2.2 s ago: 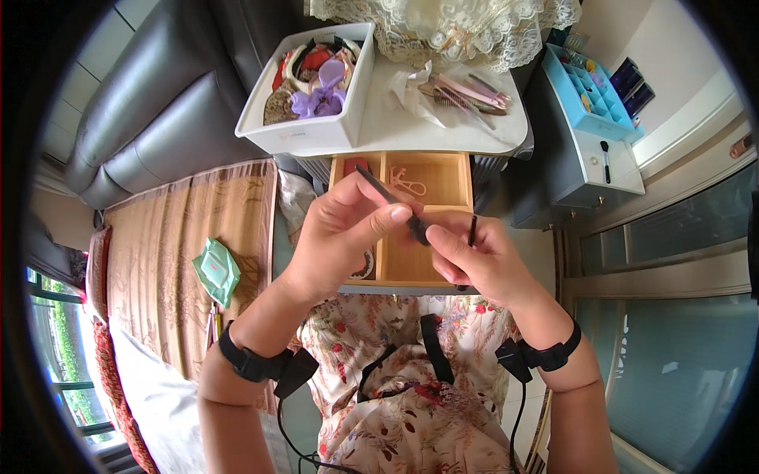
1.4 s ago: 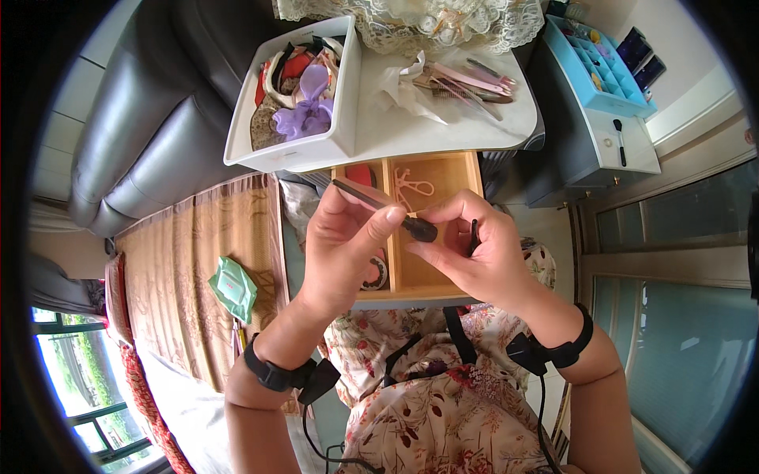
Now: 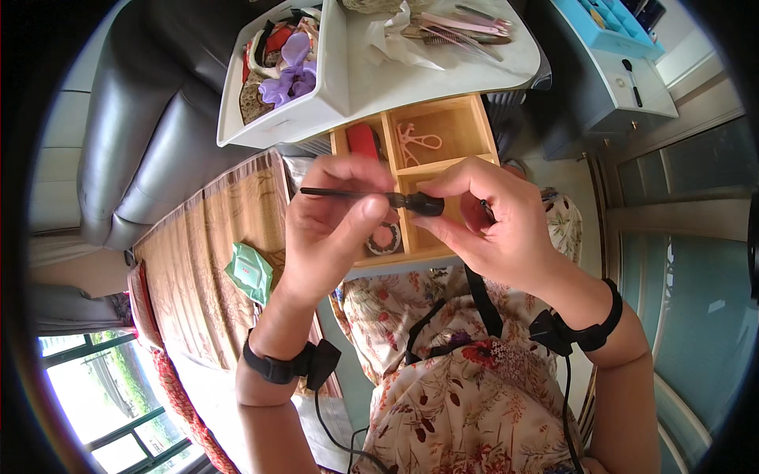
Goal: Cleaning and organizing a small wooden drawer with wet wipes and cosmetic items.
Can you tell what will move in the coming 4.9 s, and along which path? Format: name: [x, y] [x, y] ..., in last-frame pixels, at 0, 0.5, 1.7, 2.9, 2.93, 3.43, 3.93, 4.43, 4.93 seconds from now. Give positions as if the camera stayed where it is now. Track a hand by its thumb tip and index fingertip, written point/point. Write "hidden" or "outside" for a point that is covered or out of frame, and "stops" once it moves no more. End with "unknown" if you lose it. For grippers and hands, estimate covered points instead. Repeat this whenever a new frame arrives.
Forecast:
black liquid eyeliner with long cap: [377, 198] [389, 194] [391, 212] [362, 209] [362, 209] [368, 221] [368, 229] [375, 227] [372, 210]
black liquid eyeliner with long cap: [487, 211] [493, 209] [482, 231] [514, 234] [514, 234] [518, 249] [520, 253] [509, 257] [503, 240]
left hand: [379, 196]/[371, 155] [389, 204]/[386, 175] [375, 207]/[378, 192] [341, 204]/[346, 193] [338, 204]/[344, 193] [346, 221]/[354, 200] [352, 238]/[358, 212] [376, 238]/[375, 210] [372, 220]/[379, 196]
right hand: [432, 227]/[438, 195] [442, 228]/[448, 198] [437, 233]/[449, 213] [449, 239]/[464, 216] [450, 240]/[464, 216] [443, 255]/[461, 226] [447, 255]/[464, 229] [437, 245]/[446, 223] [429, 244]/[435, 207]

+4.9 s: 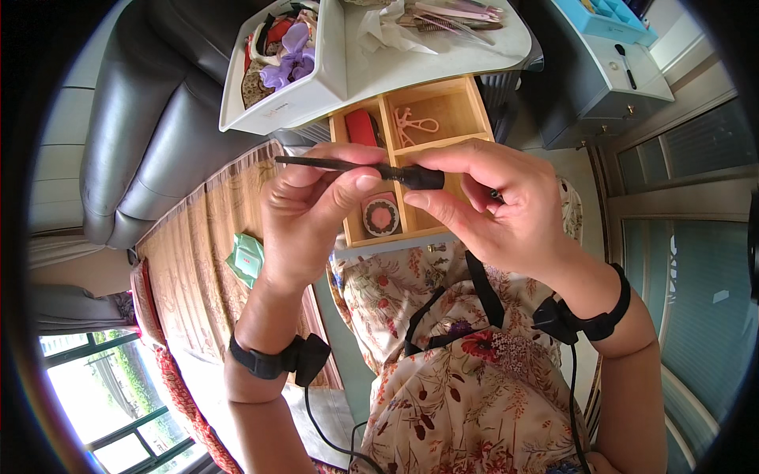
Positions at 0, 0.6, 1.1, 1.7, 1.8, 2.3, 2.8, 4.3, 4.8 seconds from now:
black liquid eyeliner with long cap: [365, 169] [365, 141] [383, 125] [366, 115] [364, 113] [358, 114] [369, 116] [362, 181] [367, 179]
black liquid eyeliner with long cap: [496, 196] [472, 165] [471, 179] [486, 165] [482, 170] [477, 164] [478, 166] [458, 158] [461, 153]
left hand: [366, 179]/[372, 156] [372, 152]/[369, 114] [370, 112]/[381, 100] [380, 119]/[384, 111] [378, 121]/[385, 111] [372, 124]/[383, 102] [381, 122]/[390, 106] [423, 200]/[419, 154] [425, 206]/[422, 158]
right hand: [422, 201]/[426, 166] [421, 157]/[410, 172] [425, 127]/[404, 179] [406, 162]/[414, 148] [411, 164]/[411, 161] [407, 161]/[394, 146] [412, 152]/[405, 134] [463, 145]/[448, 145] [463, 142]/[448, 143]

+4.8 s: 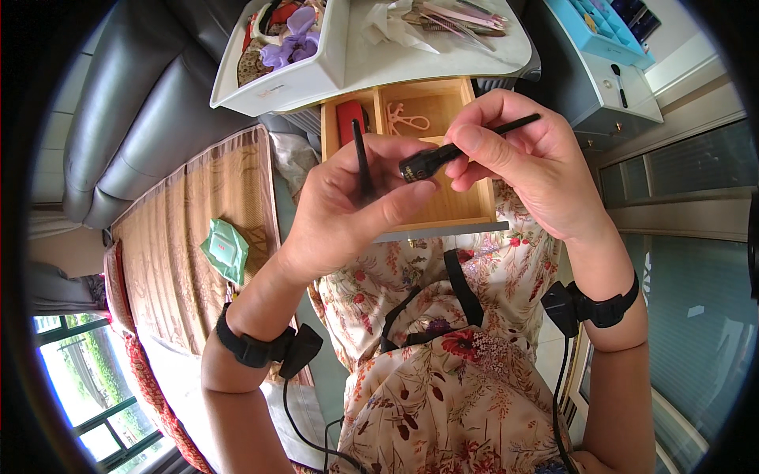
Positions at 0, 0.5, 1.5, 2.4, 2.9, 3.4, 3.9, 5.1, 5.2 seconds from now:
black liquid eyeliner with long cap: [363, 164] [313, 158] hidden hidden hidden [397, 162] stops
black liquid eyeliner with long cap: [463, 146] [454, 76] [355, 109] [459, 122] [465, 133] stops
slim pale pink cosmetic stick: [464, 31] [464, 31] [464, 31] [464, 31] [464, 31] [464, 31] [464, 31] [446, 33] [445, 33]
left hand: [420, 196]/[419, 149] [313, 138]/[337, 124] [411, 197]/[424, 186] [397, 184]/[406, 177] [389, 180]/[404, 169] [390, 170]/[390, 163] [376, 170]/[374, 151] [410, 85]/[395, 58] [409, 86]/[394, 58]
right hand: [469, 134]/[451, 134] [476, 68]/[464, 62] [370, 104]/[371, 104] [477, 120]/[472, 119] [486, 136]/[474, 132] [514, 163]/[503, 143] [501, 186]/[490, 175] [459, 50]/[458, 40] [459, 50]/[458, 40]

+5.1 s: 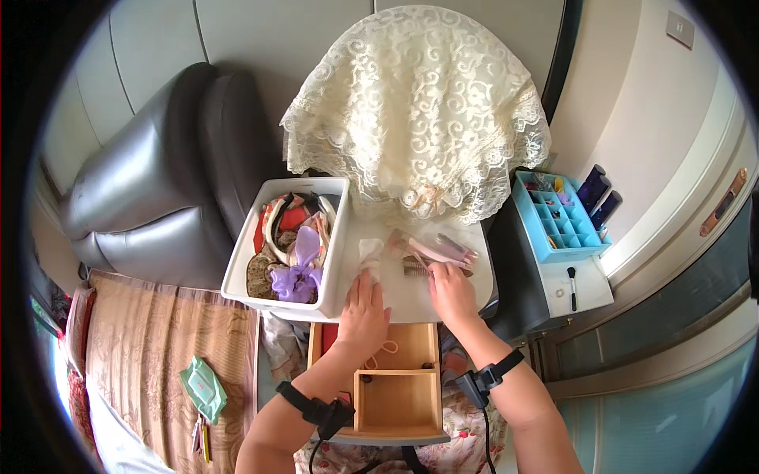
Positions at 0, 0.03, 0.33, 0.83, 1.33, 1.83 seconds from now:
slim pale pink cosmetic stick: [423, 263] [423, 263] [412, 282] [388, 304] [381, 315] [381, 359]
slim grey cosmetic tool: hidden hidden hidden [414, 307] [423, 305] [433, 320]
left hand: [386, 312]/[378, 285] [386, 313]/[377, 285] [373, 316]/[369, 289] [390, 297]/[403, 291] [373, 302]/[396, 297] [382, 375]/[388, 361]
right hand: [431, 281]/[433, 271] [432, 281]/[433, 272] [418, 292]/[418, 282] [410, 313]/[411, 295] [417, 309]/[416, 300] [394, 383]/[386, 375]

